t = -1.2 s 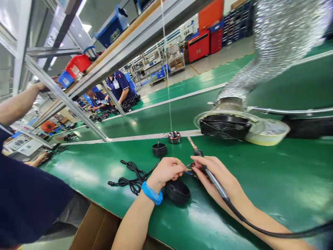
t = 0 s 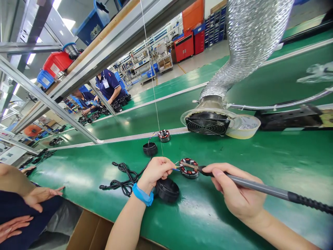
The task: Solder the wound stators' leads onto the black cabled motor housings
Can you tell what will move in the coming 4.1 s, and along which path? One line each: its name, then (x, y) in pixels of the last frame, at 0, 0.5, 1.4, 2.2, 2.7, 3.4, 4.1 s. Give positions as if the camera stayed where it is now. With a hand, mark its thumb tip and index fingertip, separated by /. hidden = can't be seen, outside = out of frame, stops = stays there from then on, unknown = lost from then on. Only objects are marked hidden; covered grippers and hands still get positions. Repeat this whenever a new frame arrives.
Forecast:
grey-handled soldering iron: (242, 182) (214, 178) (192, 169) (200, 176) (206, 173) (231, 185) (242, 199)
copper-wound ring stator: (189, 168) (187, 168) (184, 174) (187, 168) stops
left hand: (177, 166)/(174, 169) (178, 166)/(174, 169) (185, 168)/(178, 176) (184, 168)/(176, 172) (183, 168)/(177, 172) stops
right hand: (213, 168)/(204, 172) (195, 166)/(188, 162) (188, 171)/(177, 158) (191, 172)/(182, 162) (189, 171)/(189, 157) (205, 170)/(200, 167) (214, 178)/(205, 184)

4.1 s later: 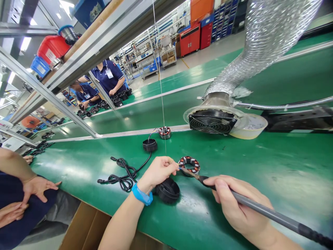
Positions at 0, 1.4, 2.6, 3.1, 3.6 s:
grey-handled soldering iron: (245, 201) (250, 212) (253, 204) (237, 194) (217, 180)
right hand: (216, 179)/(206, 184) (217, 185)/(207, 192) (222, 177)/(211, 182) (214, 173)/(205, 172) (201, 169)/(195, 161)

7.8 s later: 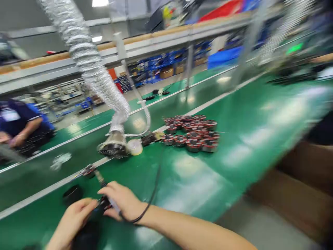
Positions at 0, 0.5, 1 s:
right hand: (105, 219)/(99, 194) (105, 208)/(98, 195) (105, 209)/(98, 196)

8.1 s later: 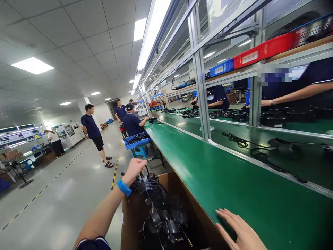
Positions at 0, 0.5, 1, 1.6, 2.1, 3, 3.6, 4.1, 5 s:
bundle of black cabled motor housings: (160, 207) (167, 160) outside outside outside outside outside (317, 206) outside
left hand: (147, 162)/(143, 170) (161, 107)/(151, 117) (292, 132)/(237, 133) outside/(302, 135) (309, 159)/(249, 160) outside (277, 167)/(277, 164) (244, 193)/(249, 189) outside

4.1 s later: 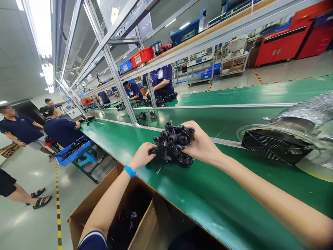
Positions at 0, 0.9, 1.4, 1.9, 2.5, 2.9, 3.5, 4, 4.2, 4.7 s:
bundle of black cabled motor housings: (174, 144) (184, 177) (181, 185) (197, 187) (196, 187) stops
left hand: (155, 154)/(157, 150) (179, 192)/(196, 197) (178, 203)/(188, 199) (192, 190)/(188, 198) (177, 167)/(173, 159) (173, 165)/(176, 154) (173, 164)/(172, 155) (170, 156)/(174, 149) (175, 155)/(180, 150) (173, 156)/(171, 158)
right hand: (177, 145)/(176, 134) (206, 191)/(202, 186) (200, 149)/(199, 151) (210, 160)/(222, 153) (175, 146)/(177, 142) (171, 144)/(165, 138) (168, 148)/(168, 146) (184, 140)/(185, 138) (193, 139)/(194, 137) (192, 146)/(190, 133)

